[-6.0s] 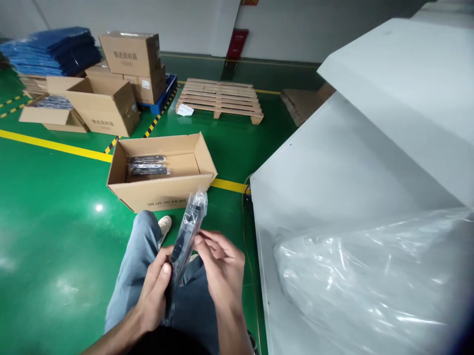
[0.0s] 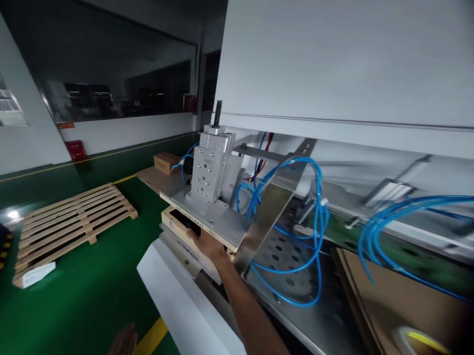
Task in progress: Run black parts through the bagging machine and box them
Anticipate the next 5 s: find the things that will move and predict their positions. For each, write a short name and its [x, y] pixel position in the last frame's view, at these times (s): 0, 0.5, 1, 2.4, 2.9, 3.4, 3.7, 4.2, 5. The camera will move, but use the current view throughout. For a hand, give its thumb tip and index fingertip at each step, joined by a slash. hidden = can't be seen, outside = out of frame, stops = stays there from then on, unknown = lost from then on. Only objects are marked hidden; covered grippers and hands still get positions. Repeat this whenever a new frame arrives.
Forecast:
right hand: [189, 228]/[195, 220] [196, 254]/[205, 239] outside unknown

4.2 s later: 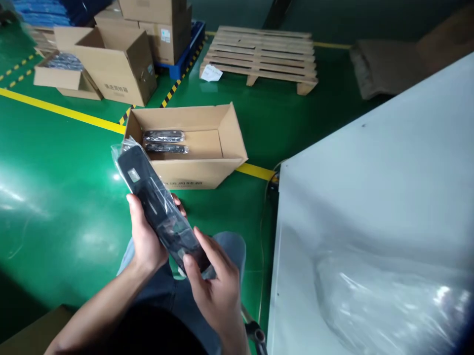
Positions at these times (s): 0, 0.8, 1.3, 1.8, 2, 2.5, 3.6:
long black part in clear plastic bag: [161, 209] [133, 228] [163, 249] [190, 268] [188, 277] stops
left hand: [130, 188]/[170, 190] [80, 232]/[138, 227] unknown
right hand: [189, 254]/[193, 225] [203, 303]/[193, 301] [219, 278]/[215, 261] [216, 254]/[209, 253] [227, 258]/[218, 247] [226, 254]/[223, 245] [268, 273]/[259, 249]

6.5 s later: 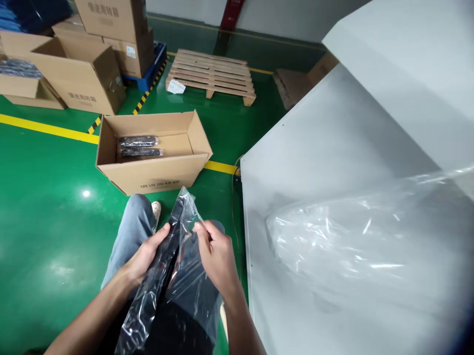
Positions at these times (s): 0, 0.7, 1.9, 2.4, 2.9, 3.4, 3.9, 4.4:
long black part in clear plastic bag: [159, 271] [192, 253] [187, 270] [190, 276] [188, 271] [168, 263] [173, 251] [165, 245]
left hand: [172, 220]/[182, 254] [187, 243]/[187, 217] [185, 234]/[185, 240] [177, 243]/[182, 240] [199, 251]/[194, 247] [181, 240]/[179, 239] [179, 225]/[176, 224] [170, 211]/[167, 214]
right hand: [197, 222]/[197, 239] [208, 234]/[199, 257] [218, 245]/[212, 268] [221, 249]/[215, 272] [213, 252]/[208, 270] [249, 248]/[232, 256] [235, 234]/[224, 232] [232, 223]/[223, 217]

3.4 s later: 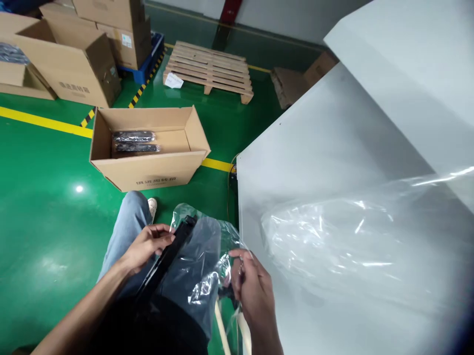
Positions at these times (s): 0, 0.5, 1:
long black part in clear plastic bag: [166, 260] [170, 248] [163, 242]
left hand: [179, 237]/[177, 236] [177, 223]/[173, 220] [168, 209]/[165, 211]
right hand: [247, 246]/[230, 253] [233, 231]/[221, 229] [231, 221]/[222, 214]

